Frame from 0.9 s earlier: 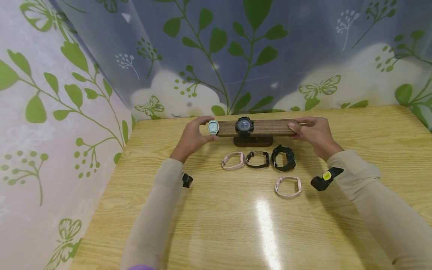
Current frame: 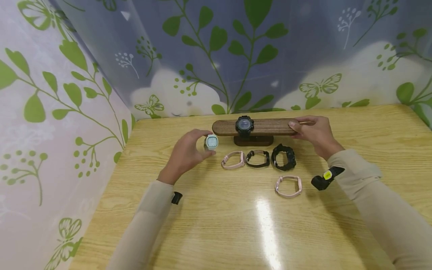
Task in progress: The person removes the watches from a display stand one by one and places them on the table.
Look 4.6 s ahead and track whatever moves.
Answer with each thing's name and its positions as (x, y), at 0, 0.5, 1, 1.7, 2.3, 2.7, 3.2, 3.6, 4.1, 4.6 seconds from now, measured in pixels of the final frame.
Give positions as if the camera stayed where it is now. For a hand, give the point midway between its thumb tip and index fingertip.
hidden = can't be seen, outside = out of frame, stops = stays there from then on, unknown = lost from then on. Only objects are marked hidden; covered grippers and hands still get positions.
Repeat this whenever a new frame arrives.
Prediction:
mint green square-faced watch: (211, 142) (227, 153) (248, 166) (267, 177) (270, 180) (270, 180) (263, 180) stops
left hand: (214, 144) (227, 155) (245, 166) (262, 176) (263, 181) (264, 181) (264, 179) (255, 156) (242, 129) (246, 128)

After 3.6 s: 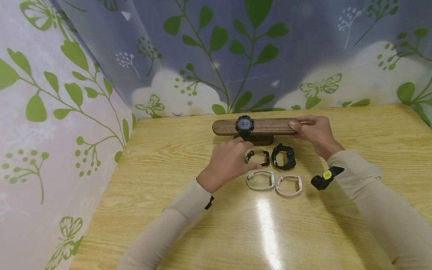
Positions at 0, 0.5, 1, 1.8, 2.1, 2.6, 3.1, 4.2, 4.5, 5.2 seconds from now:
black round-faced sports watch: (244, 125) (244, 125) (245, 126) (232, 126) (226, 126) (212, 126) (202, 137) (225, 174) (232, 178) (237, 180)
left hand: (255, 156) (242, 128) (246, 128) (234, 128) (229, 128) (215, 128) (206, 138) (228, 172) (233, 177) (236, 178)

